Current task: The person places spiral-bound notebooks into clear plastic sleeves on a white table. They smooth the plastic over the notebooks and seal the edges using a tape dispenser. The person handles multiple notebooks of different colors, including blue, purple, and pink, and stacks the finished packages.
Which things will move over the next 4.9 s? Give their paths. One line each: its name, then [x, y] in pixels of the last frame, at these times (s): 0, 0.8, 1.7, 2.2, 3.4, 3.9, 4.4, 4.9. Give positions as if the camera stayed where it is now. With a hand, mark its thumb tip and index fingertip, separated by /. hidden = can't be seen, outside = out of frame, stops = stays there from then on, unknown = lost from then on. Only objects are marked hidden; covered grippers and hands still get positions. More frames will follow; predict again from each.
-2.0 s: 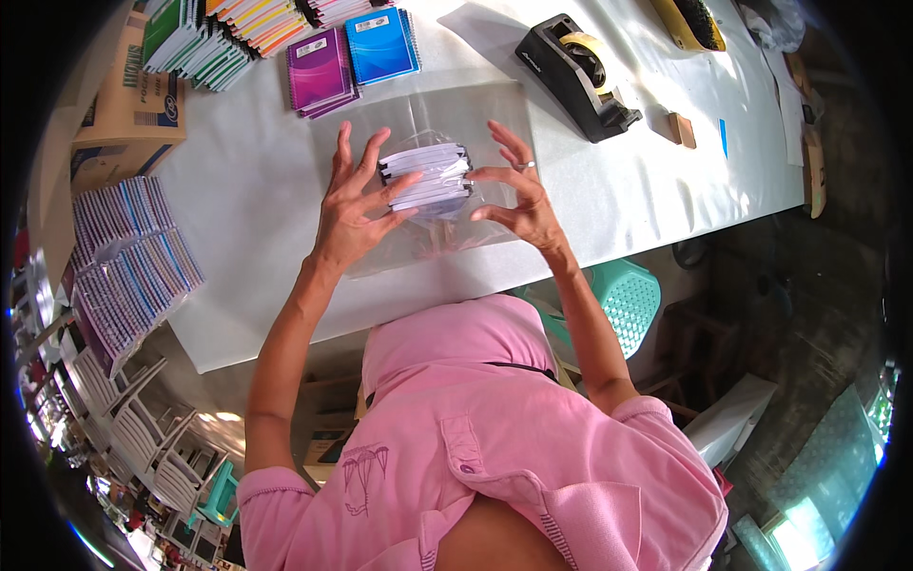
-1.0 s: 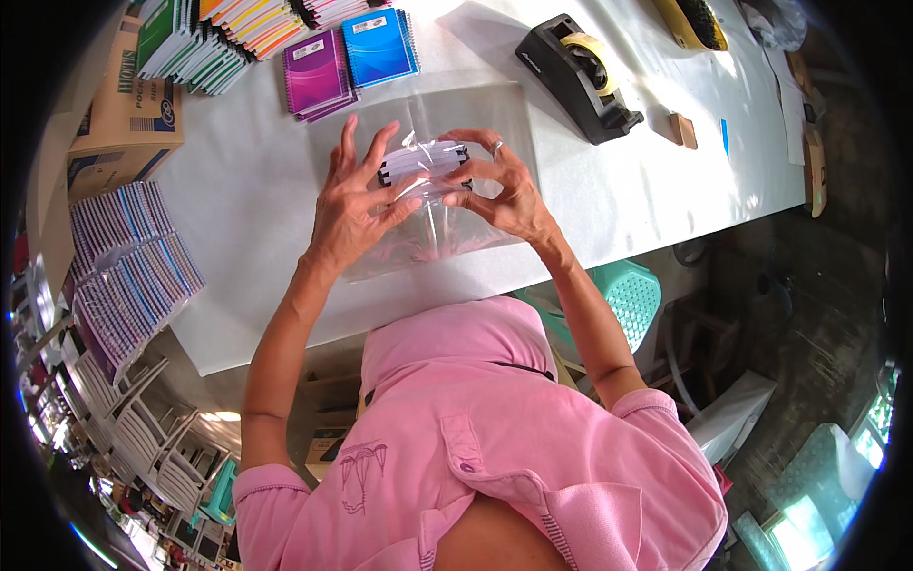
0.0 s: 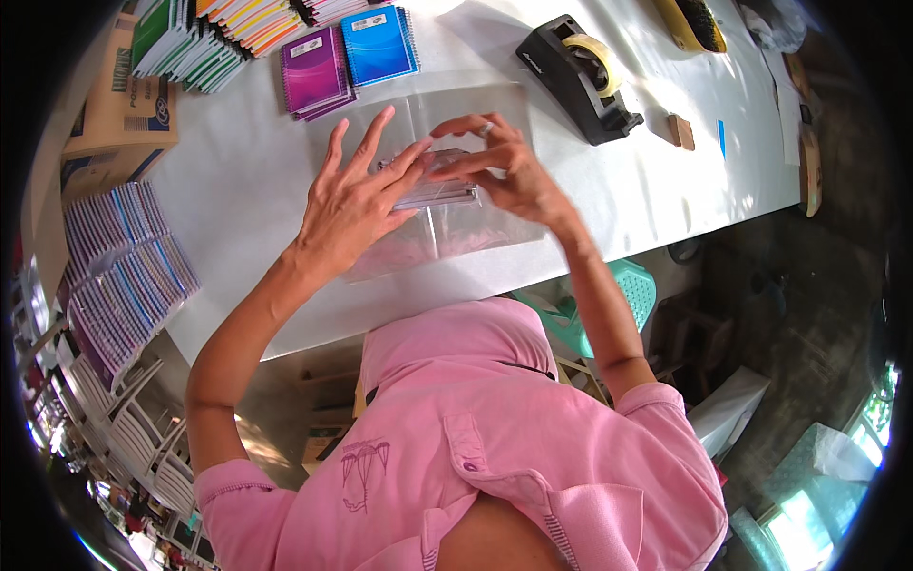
plastic-wrapped bundle of spiral notebooks: [435, 178] [422, 181] [448, 181] [458, 176] [397, 178] [392, 169] stops
left hand: [402, 210]/[426, 158] [384, 214]/[423, 163] [443, 199]/[454, 137] [451, 193]/[483, 124] [363, 206]/[350, 128] [369, 206]/[335, 157] [372, 205]/[373, 173] [370, 191]/[377, 171]
right hand: [461, 176]/[438, 171] [625, 141]/[628, 141] [451, 209]/[450, 224] [432, 206]/[436, 216] [467, 209]/[486, 150] [434, 207]/[446, 135] [412, 211]/[408, 176] [402, 199]/[411, 173]

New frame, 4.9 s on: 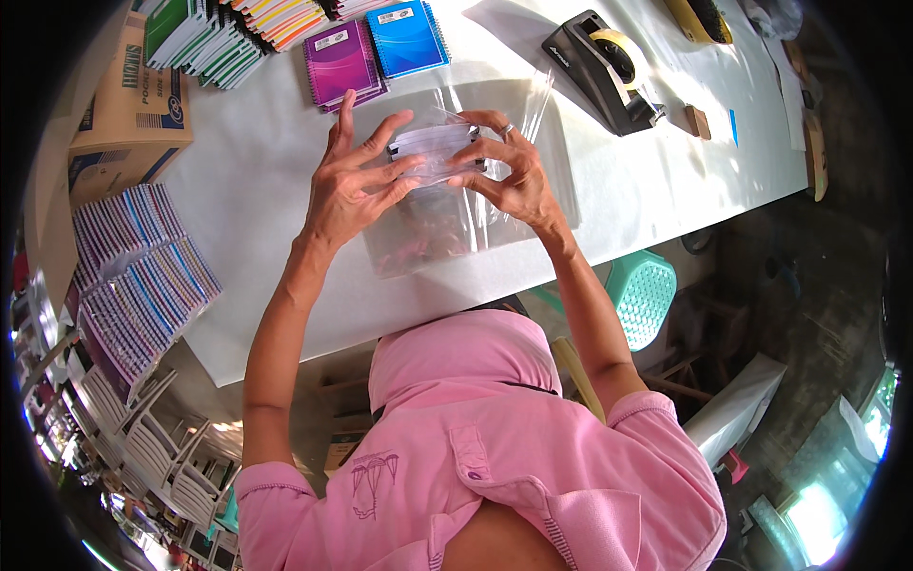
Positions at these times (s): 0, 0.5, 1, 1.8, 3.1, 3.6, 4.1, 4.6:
left hand: [411, 181]/[419, 160] [430, 154]/[424, 100] [415, 177]/[432, 149] [386, 193]/[436, 148] [409, 163]/[449, 127] [405, 162]/[447, 125] [409, 169]/[449, 126] [443, 164]/[462, 141]
right hand: [447, 188]/[454, 162] [446, 163]/[455, 112] [450, 164]/[440, 154] [642, 96]/[643, 91] [463, 225]/[458, 241] [448, 217]/[444, 233] [439, 177]/[436, 196] [449, 198]/[443, 208]

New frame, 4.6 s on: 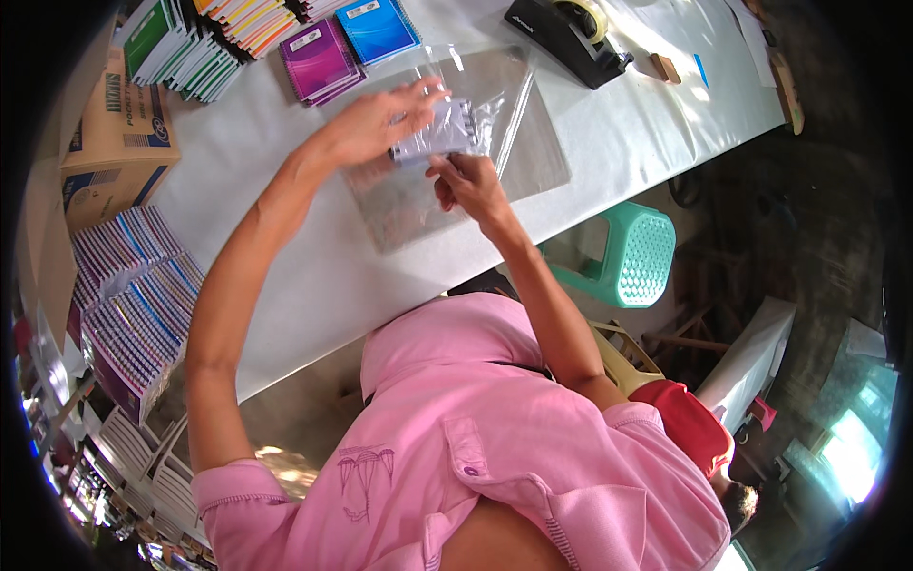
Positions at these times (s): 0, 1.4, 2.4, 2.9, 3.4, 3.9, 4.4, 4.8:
plastic-wrapped bundle of spiral notebooks: [432, 131] [161, 200] [169, 199] stops
purple spiral notebook: hidden hidden hidden [402, 45] [375, 37] hidden hidden hidden
pink spiral notebook: hidden outside outside outside outside [350, 103] [345, 137] [310, 167]
blue spiral notebook: [377, 27] [377, 27] [377, 27] [377, 27] [377, 27] [375, 28] [385, 55] [356, 149]
left hand: [430, 130]/[445, 110] [430, 202]/[423, 174] [461, 198]/[454, 148] [374, 43]/[408, 35] [316, 25]/[384, 14] [336, 99]/[352, 78] [291, 143]/[338, 122] [320, 161]/[327, 146]
right hand: [440, 169]/[436, 181] [174, 193]/[188, 183] outside [460, 67]/[429, 40] outside [372, 29]/[371, 15] [386, 24]/[366, 25] [335, 84]/[311, 67]

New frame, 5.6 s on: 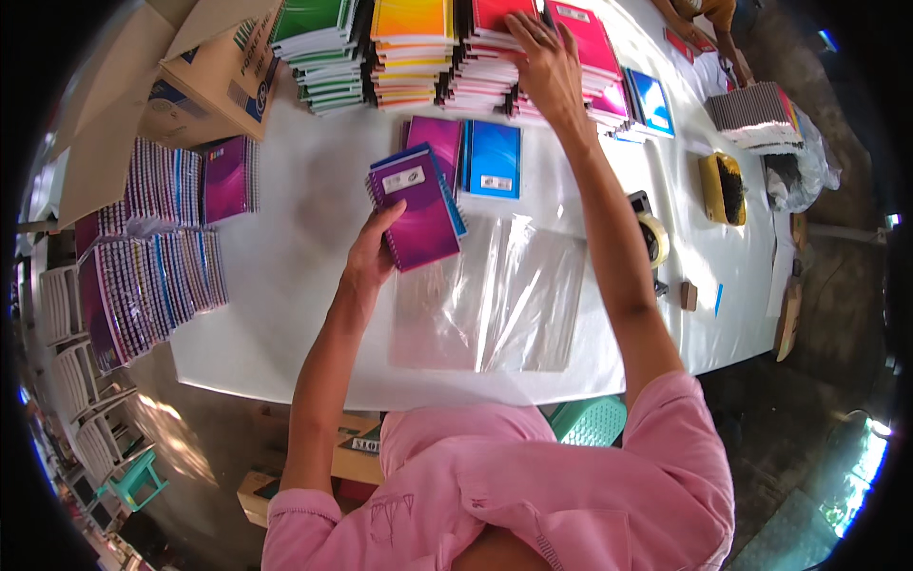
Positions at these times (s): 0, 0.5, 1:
blue spiral notebook: [448, 204] [462, 239] hidden
purple spiral notebook: [415, 211] [430, 242] [404, 245]
red spiral notebook: [502, 14] [432, 168] [441, 242]
left hand: [397, 205]/[406, 190] [412, 220]/[428, 211] [391, 219]/[423, 214]
right hand: [494, 60]/[501, 19] [480, 198]/[461, 180] [440, 206]/[425, 218]

